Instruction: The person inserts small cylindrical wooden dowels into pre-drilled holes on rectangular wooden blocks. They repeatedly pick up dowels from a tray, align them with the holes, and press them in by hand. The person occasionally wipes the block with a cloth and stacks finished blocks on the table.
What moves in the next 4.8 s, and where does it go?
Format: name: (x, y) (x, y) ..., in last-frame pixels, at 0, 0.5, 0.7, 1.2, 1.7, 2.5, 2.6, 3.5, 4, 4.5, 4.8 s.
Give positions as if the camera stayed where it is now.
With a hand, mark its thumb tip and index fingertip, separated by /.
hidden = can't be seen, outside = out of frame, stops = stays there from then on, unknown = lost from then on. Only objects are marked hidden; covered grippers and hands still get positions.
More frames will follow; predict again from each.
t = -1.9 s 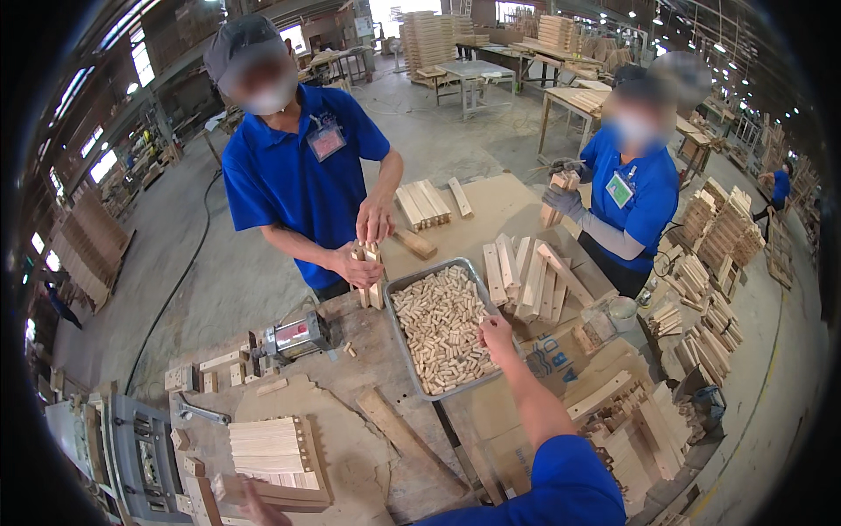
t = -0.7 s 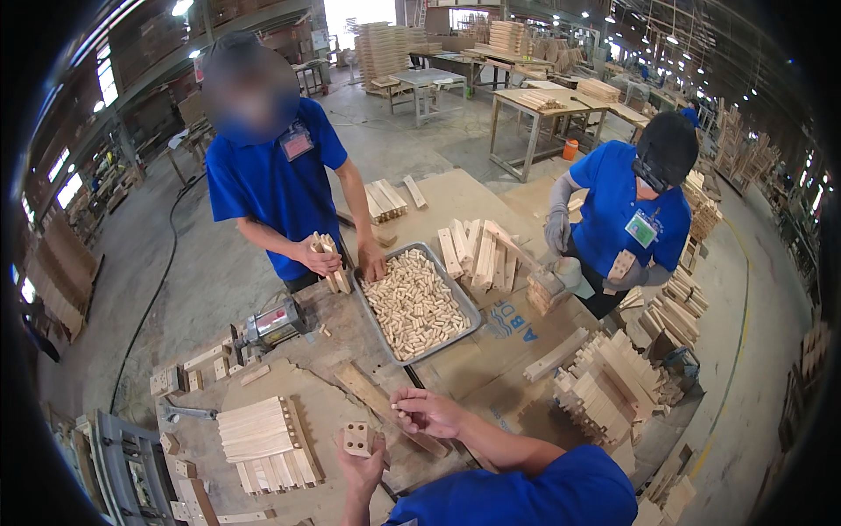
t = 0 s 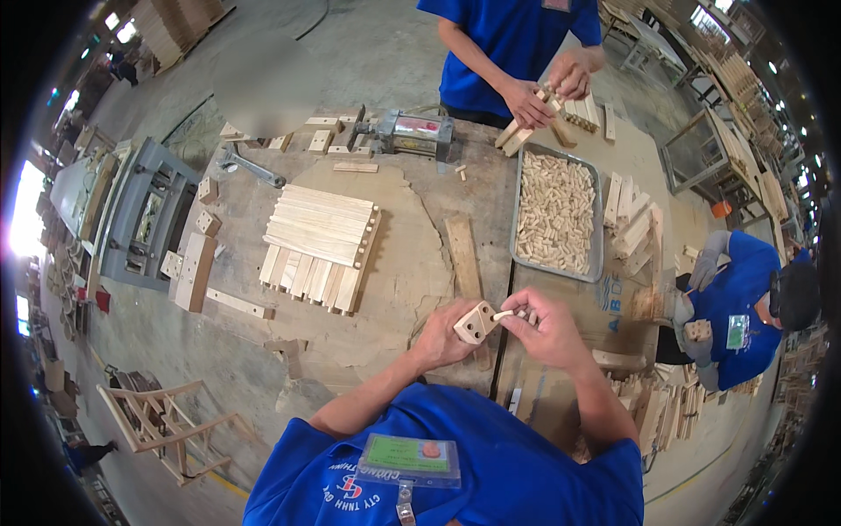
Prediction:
small wooden dowel: hidden hidden hidden (541, 301) (510, 315) (495, 307) (494, 306) (481, 328) (490, 321) (497, 316) (500, 314)
right hand: (505, 321)/(506, 310) (499, 318)/(502, 310) (501, 321)/(504, 317) (537, 291)/(537, 292) (517, 316)/(516, 314) (494, 318)/(509, 311) (494, 318)/(508, 310) (498, 333)/(486, 324) (496, 334)/(492, 329) (494, 339)/(484, 327) (540, 254)/(540, 247)

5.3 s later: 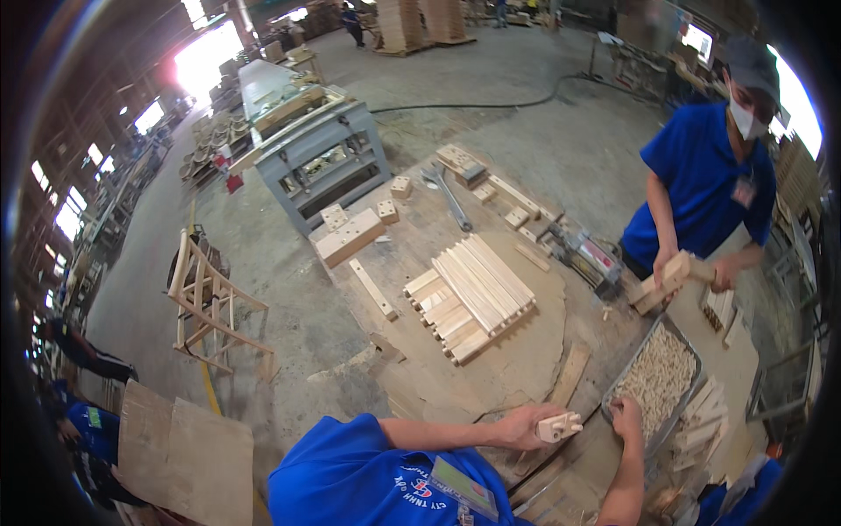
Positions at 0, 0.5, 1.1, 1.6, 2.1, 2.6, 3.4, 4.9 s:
pair of drilled wooden blocks: (556, 427) (560, 427) (550, 429) (549, 434) (543, 435) (511, 440) (551, 445) (556, 444)
small wooden dowel: hidden hidden (559, 438) (555, 440) (539, 446) (507, 451) hidden hidden
small wooden dowel: hidden hidden hidden hidden (509, 376) (503, 373) (552, 432) hidden
left hand: (556, 441)/(569, 411) (557, 440)/(568, 416) (555, 443)/(567, 415) (553, 449)/(566, 421) (545, 444)/(560, 422) (516, 448)/(532, 424) (555, 463)/(576, 435) (562, 458)/(578, 428)
right hand: (611, 405)/(614, 402) (623, 399)/(625, 401) (561, 445)/(564, 438) (551, 449)/(559, 443) (564, 433)/(564, 432) (498, 374)/(507, 370) (556, 456)/(560, 448) (561, 448)/(567, 443)

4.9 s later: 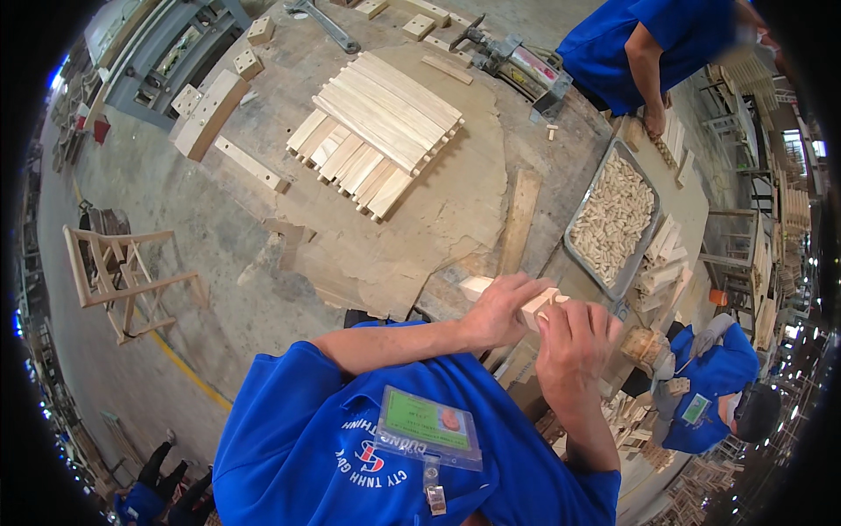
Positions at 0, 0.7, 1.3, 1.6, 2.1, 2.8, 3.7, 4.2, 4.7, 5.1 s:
pair of drilled wooden blocks: (528, 304) (516, 272) (514, 272) (516, 270) (519, 269) (514, 263) (499, 289) (496, 273) (491, 277) (499, 287)
flat wooden mallet stick: (516, 234) (516, 225) (637, 283) (623, 278) (669, 297) (565, 277) (533, 238) stops
left hand: (538, 320)/(551, 284) (530, 287)/(535, 251) (523, 290)/(533, 259) (522, 285)/(535, 254) (526, 282)/(536, 253) (522, 281)/(530, 252) (469, 267)/(477, 298) (518, 291)/(520, 257) (509, 291)/(517, 263) (510, 295)/(519, 270)
right hand: (544, 321)/(552, 316) (486, 284)/(504, 267) (590, 373)/(624, 344) (593, 375)/(630, 341) (578, 385)/(618, 351) (560, 364)/(584, 328) (500, 297)/(531, 271) (495, 296)/(511, 265) (577, 241)/(581, 238) (568, 235)/(573, 235)

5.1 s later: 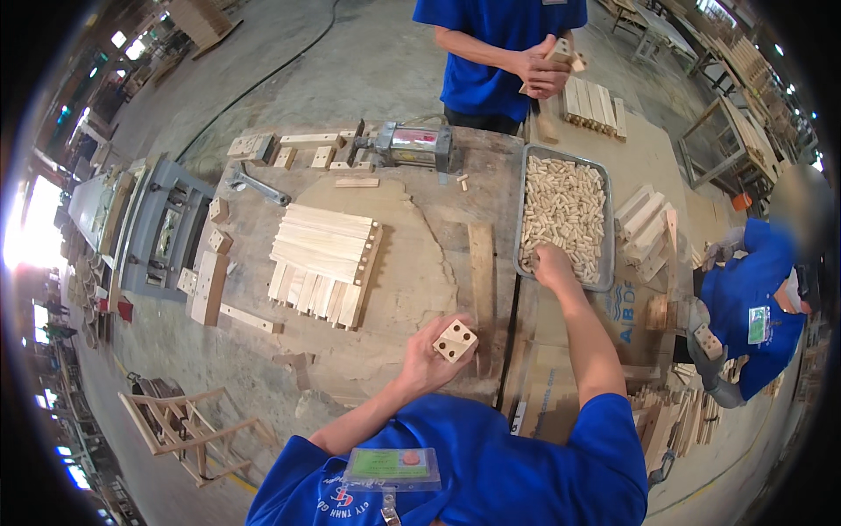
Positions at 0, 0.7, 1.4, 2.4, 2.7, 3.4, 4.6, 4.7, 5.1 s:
pair of drilled wooden blocks: (455, 342) (466, 337) (475, 341) (461, 326) (463, 333) (474, 340) (471, 340) (471, 342) (470, 347)
small wooden dowel: hidden (517, 302) (473, 331) (500, 323) (481, 336) (485, 339) hidden hidden hidden
left hand: (470, 344)/(466, 320) (480, 344)/(475, 317) (485, 350)/(485, 315) (473, 341)/(471, 305) (475, 344)/(472, 310) (489, 352)/(485, 318) (488, 349)/(484, 315) (490, 350)/(484, 315) (489, 353)/(487, 323)
right hand: (532, 258)/(538, 255) (524, 299)/(516, 292) (476, 335)/(482, 331) (498, 319)/(506, 319) (488, 342)/(485, 327) (491, 349)/(493, 339) (482, 352)/(470, 344) (480, 354)/(466, 349) (480, 357)/(477, 355)

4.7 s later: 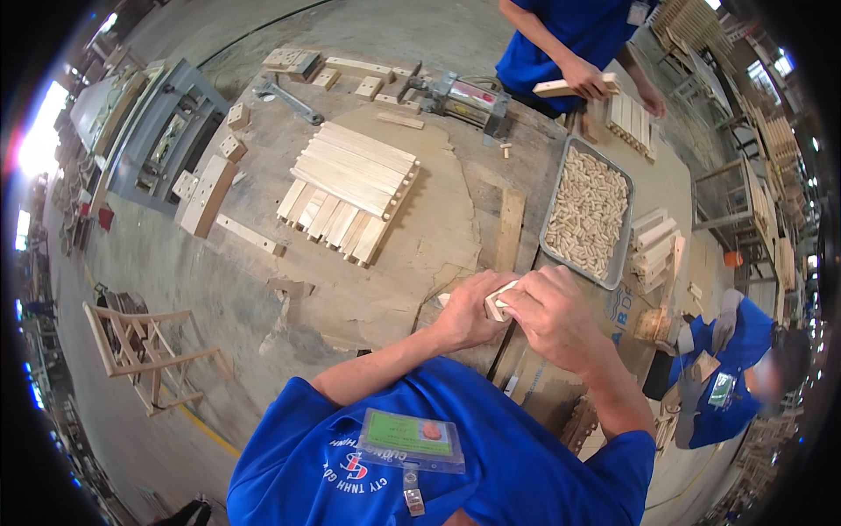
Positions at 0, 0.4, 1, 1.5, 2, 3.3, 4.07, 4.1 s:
pair of drilled wooden blocks: (498, 301) (495, 307) (497, 293) (475, 283) (478, 280) (505, 292) stops
small wooden dowel: hidden hidden (517, 289) (491, 283) (494, 276) hidden (523, 286) (524, 287)
small wooden dowel: (502, 304) (498, 298) (493, 292) (466, 282) (471, 280) (508, 293) (502, 294) (501, 295)
small wooden dowel: hidden hidden hidden hidden (563, 247) (509, 302) stops
left hand: (514, 313)/(518, 277) (513, 317)/(519, 286) (506, 305)/(506, 274) (489, 295)/(488, 265) (490, 290)/(489, 263) (515, 305)/(508, 267) stops
right hand: (520, 311)/(510, 303) (518, 315)/(518, 311) (526, 282)/(524, 255) (548, 237)/(552, 233) (568, 250)/(567, 243) (514, 309)/(514, 298) (558, 295)/(556, 288) (557, 292)/(555, 284)

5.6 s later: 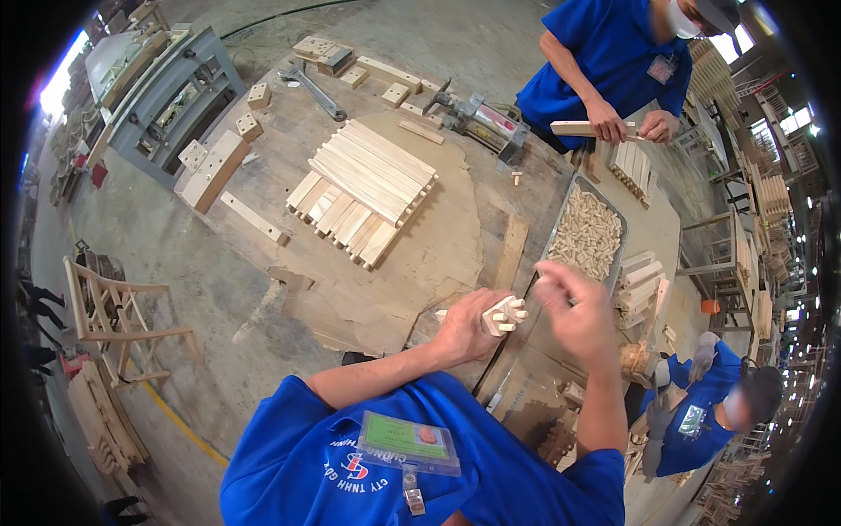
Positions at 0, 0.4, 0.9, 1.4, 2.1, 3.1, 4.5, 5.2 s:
pair of drilled wooden blocks: (499, 317) (486, 306) (490, 310) (492, 306) (498, 309) (499, 308) (467, 294) (495, 316)
flat wooden mallet stick: (510, 260) (508, 269) (597, 275) (646, 295) (541, 298) (680, 298) (621, 309) (561, 283)
left hand: (508, 326)/(511, 295) (495, 318)/(499, 289) (498, 324)/(504, 293) (501, 319)/(505, 290) (503, 323)/(508, 293) (506, 320)/(510, 295) (480, 278)/(474, 265) (475, 285)/(502, 307)
right hand: (540, 283)/(542, 277) (483, 304)/(512, 287) (573, 364)/(595, 331) (562, 393)/(585, 361) (557, 383)/(578, 359) (608, 402)/(611, 388) (572, 378)/(584, 360) (501, 340)/(536, 319)

